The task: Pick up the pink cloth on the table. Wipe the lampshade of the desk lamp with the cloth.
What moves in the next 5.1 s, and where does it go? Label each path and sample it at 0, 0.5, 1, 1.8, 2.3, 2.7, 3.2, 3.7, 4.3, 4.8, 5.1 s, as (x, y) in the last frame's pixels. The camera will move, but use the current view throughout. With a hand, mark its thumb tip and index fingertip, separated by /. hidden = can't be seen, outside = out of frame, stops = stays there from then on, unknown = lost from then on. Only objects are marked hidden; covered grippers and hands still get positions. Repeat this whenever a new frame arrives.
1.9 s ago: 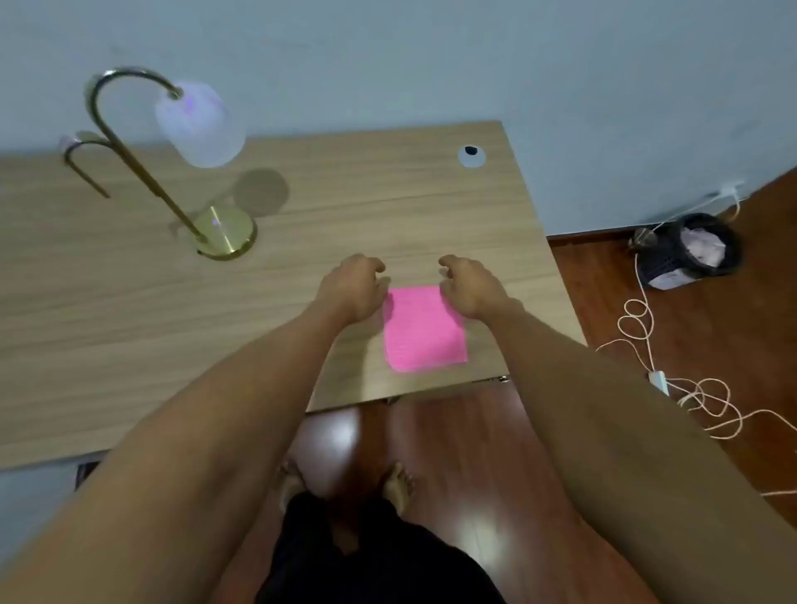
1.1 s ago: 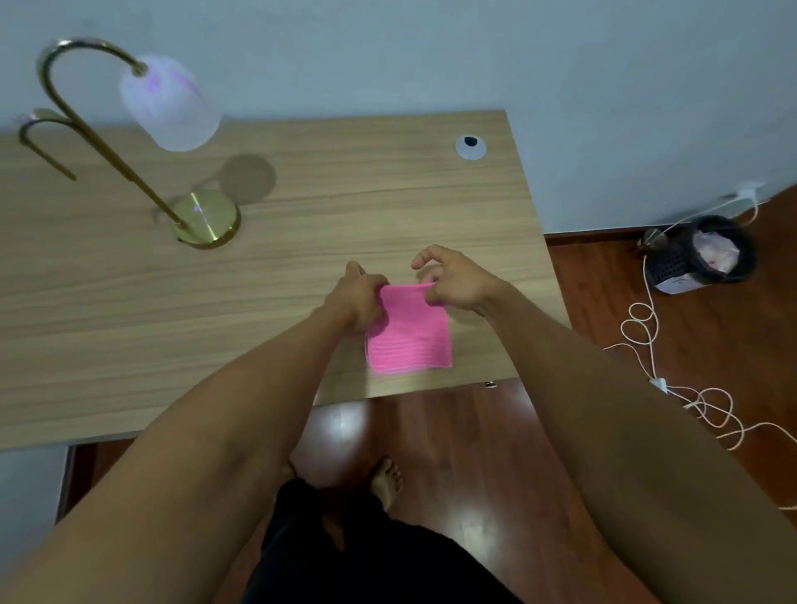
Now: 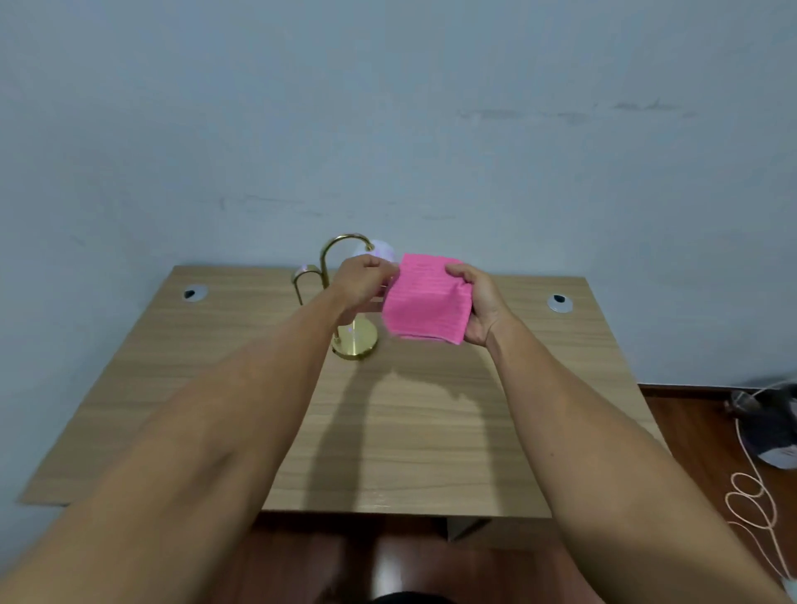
pink cloth: (427, 299) (420, 261) (372, 235) (387, 256) (383, 246) (375, 250) (364, 259) (364, 257) (412, 342) (383, 251) (385, 297)
left hand: (398, 269)/(395, 274) (326, 251)/(322, 242) (322, 246)/(322, 257) stops
right hand: (439, 267)/(431, 281) (439, 237)/(418, 259) (381, 228)/(367, 238) (405, 243)/(381, 249) (397, 231)/(376, 245) (363, 273)/(384, 246) (345, 289)/(355, 257) (345, 285)/(357, 254) (437, 307)/(423, 323) (379, 249)/(397, 245) (409, 276)/(407, 283)

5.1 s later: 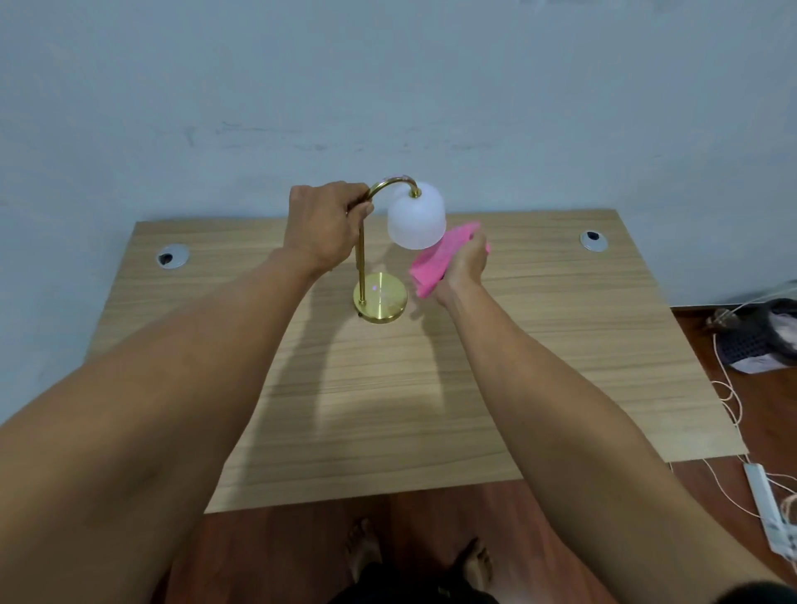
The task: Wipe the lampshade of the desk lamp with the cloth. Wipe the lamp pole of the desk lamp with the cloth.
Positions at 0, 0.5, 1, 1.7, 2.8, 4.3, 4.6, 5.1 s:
pink cloth: (441, 258) (437, 194) (410, 174) (462, 178) (405, 185) (399, 205) (378, 198) (433, 183)
left hand: (364, 200)/(358, 215) (362, 197)/(358, 212) (364, 201)/(359, 214) (370, 199)/(364, 205) (375, 209)/(367, 211) (337, 253)/(337, 263) (341, 256)/(341, 267) (353, 258)/(357, 261)
right hand: (464, 229)/(460, 237) (447, 179)/(416, 186) (420, 160)/(403, 190) (466, 172)/(439, 171) (386, 189)/(387, 156) (366, 209)/(378, 166) (348, 205)/(387, 166) (447, 173)/(414, 161)

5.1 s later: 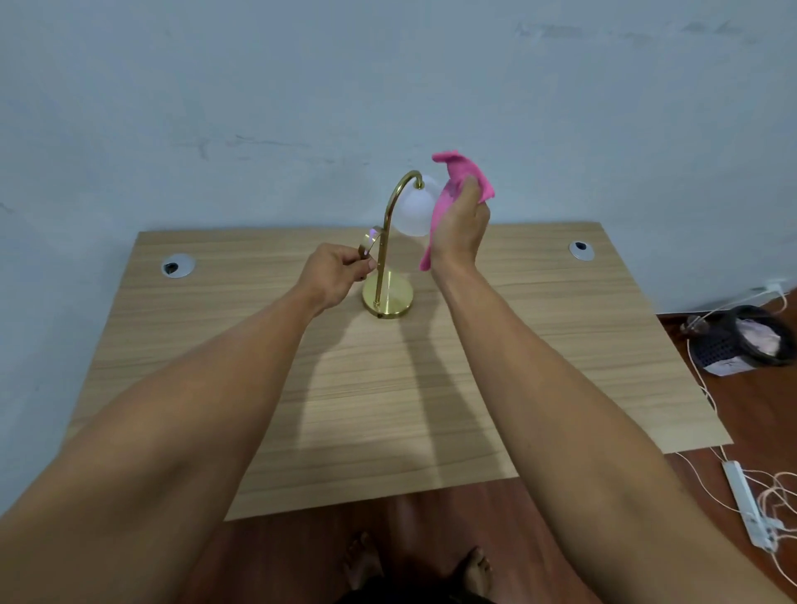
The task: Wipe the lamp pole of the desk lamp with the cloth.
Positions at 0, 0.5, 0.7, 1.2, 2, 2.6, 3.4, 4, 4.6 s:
pink cloth: (453, 193) (403, 196) (392, 207) (392, 204) (353, 216) (343, 243) (345, 247) (338, 239) (435, 196)
left hand: (370, 264)/(374, 267) (333, 250)/(337, 251) (332, 251)/(336, 251) (332, 249)/(339, 245) (334, 270)/(337, 265) (328, 280)/(334, 269) (324, 284)/(334, 273) (327, 283)/(337, 274) (340, 273)/(335, 260)
right hand: (467, 184)/(436, 173) (390, 197)/(384, 187) (362, 216)/(352, 208) (388, 200)/(384, 192) (345, 234)/(336, 201) (333, 261)/(330, 229) (330, 271)/(326, 242) (329, 265)/(327, 229) (421, 210)/(432, 171)

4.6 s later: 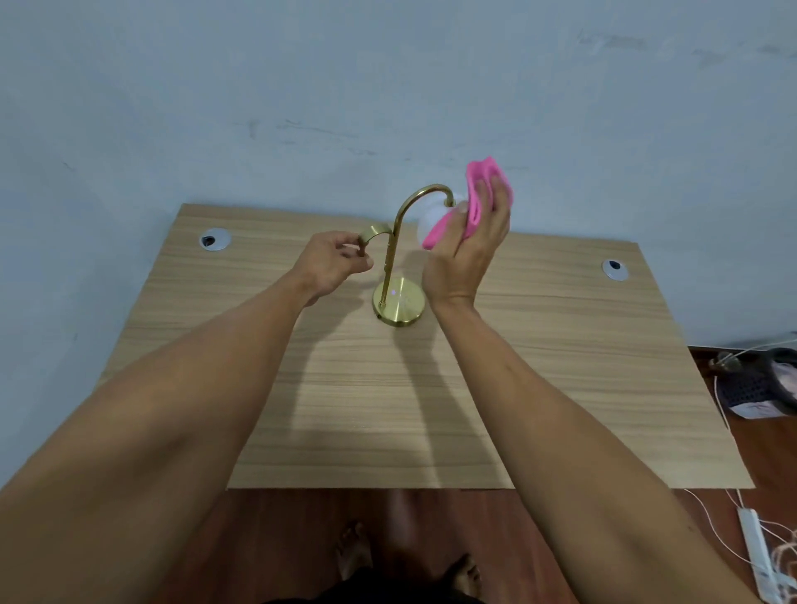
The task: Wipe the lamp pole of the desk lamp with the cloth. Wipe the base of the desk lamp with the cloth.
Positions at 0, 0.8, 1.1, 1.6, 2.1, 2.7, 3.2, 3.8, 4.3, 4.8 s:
pink cloth: (477, 197) (392, 223) (377, 239) (424, 313) (452, 298) (415, 293) (414, 302) (414, 295) (416, 297) (421, 295)
left hand: (371, 263)/(367, 250) (369, 261)/(370, 261) (355, 269)/(362, 269) (364, 254)/(368, 258) (384, 279)/(370, 272) (392, 266)/(389, 281) stops
right hand: (461, 209)/(477, 171) (393, 234)/(374, 216) (365, 257)/(364, 233) (447, 286)/(424, 303) (468, 282)/(448, 292) (393, 300)/(383, 285) (388, 321)/(387, 294) (384, 311)/(388, 281) (396, 322)/(390, 297) (406, 316)/(397, 289)

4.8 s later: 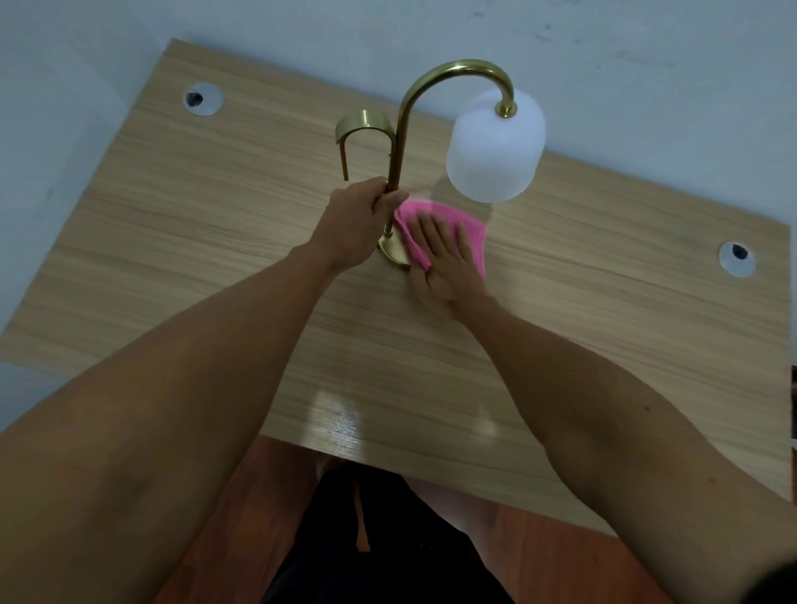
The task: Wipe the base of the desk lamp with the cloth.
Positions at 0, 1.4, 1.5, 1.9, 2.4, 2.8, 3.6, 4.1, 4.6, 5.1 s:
pink cloth: (443, 235) (415, 295) (418, 292) (415, 298) (455, 285) (449, 200) (414, 265) (461, 266) (427, 272) (443, 234)
left hand: (399, 188)/(392, 206) (370, 206)/(388, 258) (380, 228)/(392, 276) (391, 252)/(391, 262) (432, 251)/(442, 257) (396, 200)/(388, 178) (398, 187)/(395, 197) stops
right hand: (415, 259)/(416, 220) (441, 252)/(428, 262) (445, 250)/(428, 261) (440, 283)/(440, 277) (457, 263)/(450, 265) (448, 211)/(436, 211) (389, 303)/(389, 263) (447, 282)/(447, 249) (417, 302)/(407, 269) (443, 222)/(432, 230)

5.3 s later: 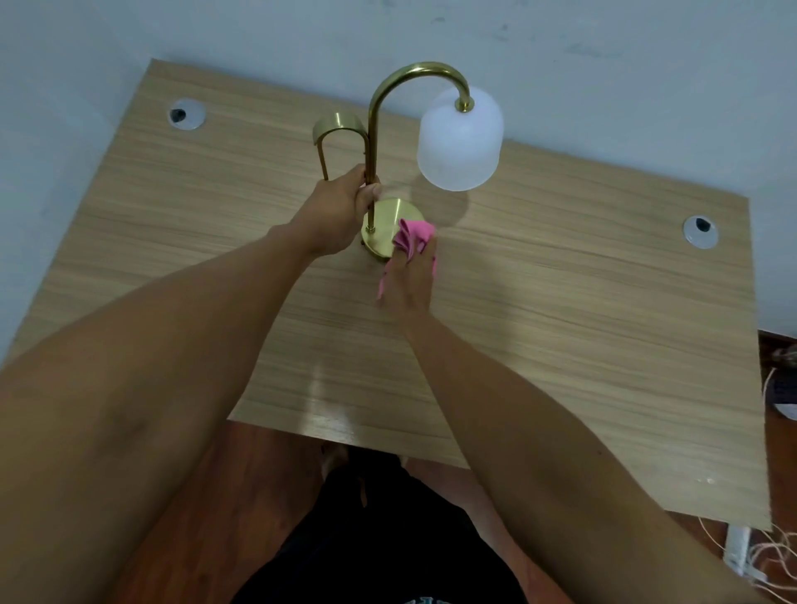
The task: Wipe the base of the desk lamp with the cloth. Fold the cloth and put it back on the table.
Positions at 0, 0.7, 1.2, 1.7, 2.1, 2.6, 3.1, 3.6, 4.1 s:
pink cloth: (411, 245) (425, 220) (345, 269) (384, 280) (436, 274) (466, 319) (548, 361) (595, 419) (594, 425)
left hand: (378, 183)/(376, 194) (376, 183)/(375, 193) (375, 184)/(373, 194) (375, 183)/(374, 194) (381, 233)/(380, 258) (425, 274)/(417, 281) (516, 324)/(524, 332) (596, 378)/(578, 381) (576, 389)/(559, 392)
right hand: (400, 239)/(417, 225) (414, 225)/(415, 227) (345, 291)/(349, 265) (407, 298)/(385, 263) (448, 262)/(437, 251) (489, 300)/(476, 292) (588, 336)/(570, 337) (634, 415)/(622, 402) (635, 417)/(634, 415)

